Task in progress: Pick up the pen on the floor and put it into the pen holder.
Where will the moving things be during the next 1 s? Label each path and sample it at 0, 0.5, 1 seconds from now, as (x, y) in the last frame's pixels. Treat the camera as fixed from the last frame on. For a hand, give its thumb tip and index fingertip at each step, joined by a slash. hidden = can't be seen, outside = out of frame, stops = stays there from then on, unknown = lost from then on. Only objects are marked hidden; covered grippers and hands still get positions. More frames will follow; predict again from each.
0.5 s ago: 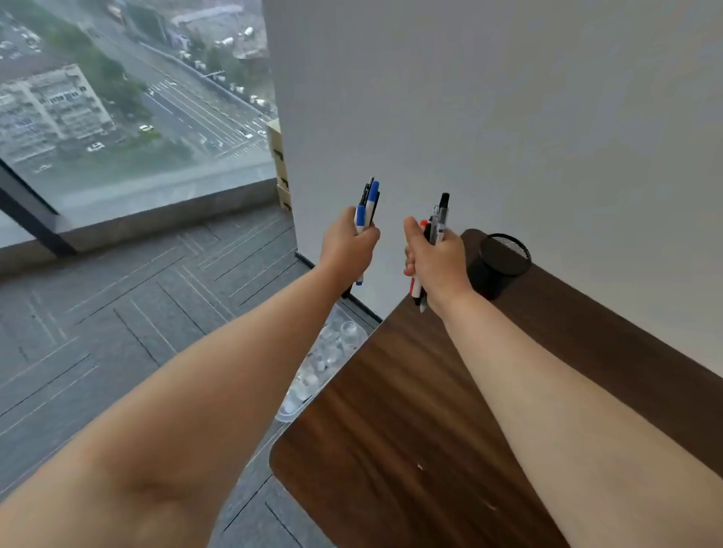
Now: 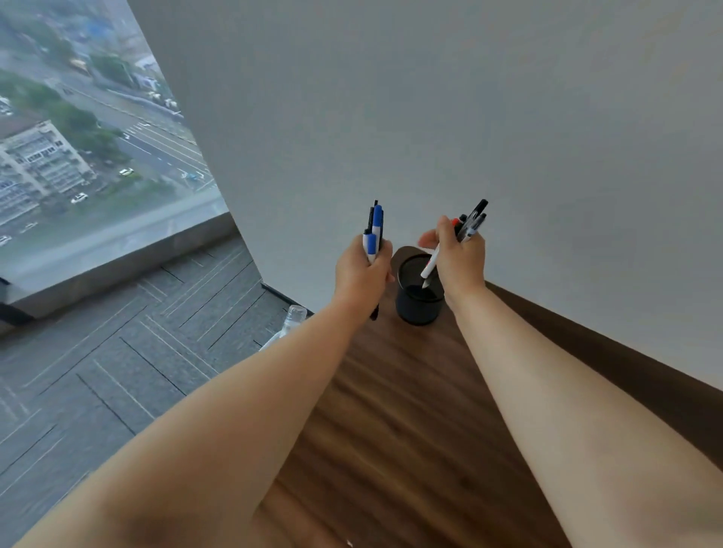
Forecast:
bunch of blue, white and black pens: (374, 246) (407, 225) (425, 264)
bunch of black, white and red pens: (454, 240) (439, 283) (436, 286)
left hand: (385, 238)/(384, 250) (421, 218)/(425, 229) (435, 252)/(427, 253)
right hand: (441, 219)/(427, 236) (438, 246)/(444, 259) (493, 256)/(485, 252)

